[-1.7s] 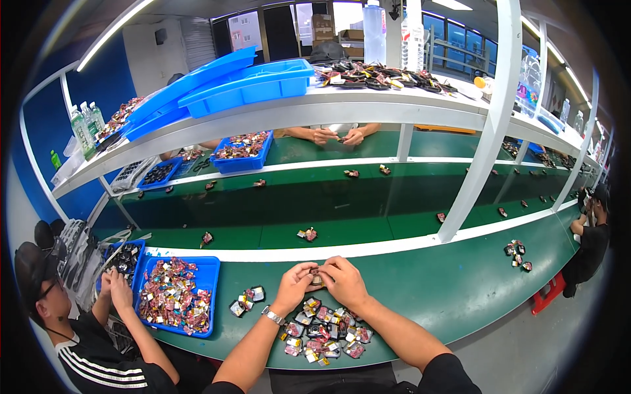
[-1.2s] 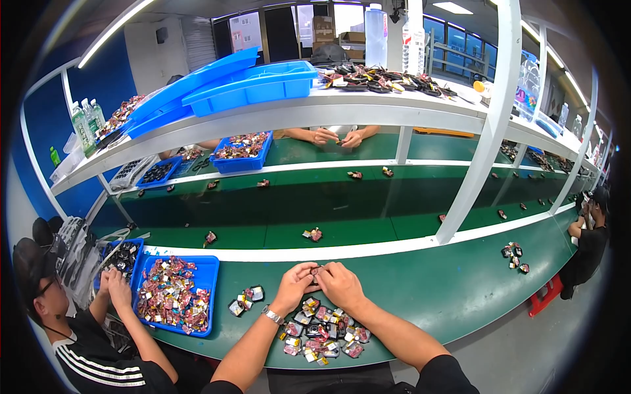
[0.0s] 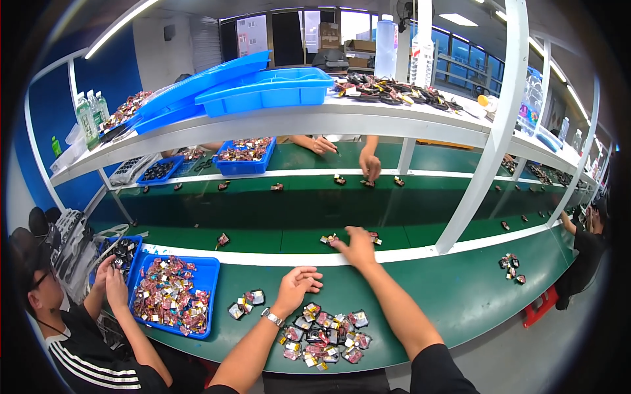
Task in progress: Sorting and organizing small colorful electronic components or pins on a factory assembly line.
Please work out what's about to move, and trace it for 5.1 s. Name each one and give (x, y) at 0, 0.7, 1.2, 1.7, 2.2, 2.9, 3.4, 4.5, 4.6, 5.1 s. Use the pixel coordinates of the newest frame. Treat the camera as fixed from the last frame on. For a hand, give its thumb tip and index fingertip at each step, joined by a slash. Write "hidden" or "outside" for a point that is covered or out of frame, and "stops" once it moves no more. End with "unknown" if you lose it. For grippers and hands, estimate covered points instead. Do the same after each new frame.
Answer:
black shell with red circuit board and battery: (330, 240) (323, 294) (320, 283) (323, 286) (324, 289) (323, 284) hidden hidden hidden hidden
right hand: (339, 242)/(350, 229) (324, 294)/(317, 266) (323, 288)/(319, 278) (323, 287)/(321, 287) (324, 291)/(322, 287) (317, 291)/(317, 286) (307, 289)/(304, 285) (306, 283)/(306, 278) stops

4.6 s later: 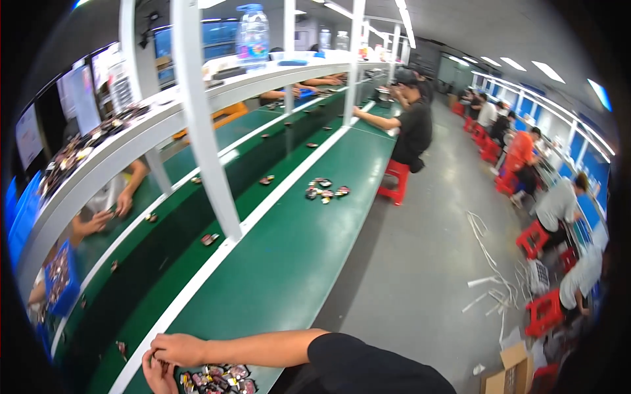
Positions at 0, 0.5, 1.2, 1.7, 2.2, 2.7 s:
black shell with red circuit board and battery: hidden hidden (174, 357) (167, 352) (164, 296) (165, 290)
thin metal tweezers: hidden hidden hidden hidden (239, 70) (262, 73)
left hand: (153, 359)/(149, 350) (152, 355)/(152, 345) (162, 352)/(159, 348) (160, 347)/(156, 342) (158, 292)/(156, 289) (145, 302)/(135, 293)
right hand: (165, 362)/(162, 357) (163, 358)/(163, 353) (274, 83)/(278, 81) (223, 76)/(231, 75) (227, 81)/(249, 83) (276, 93)/(272, 93)

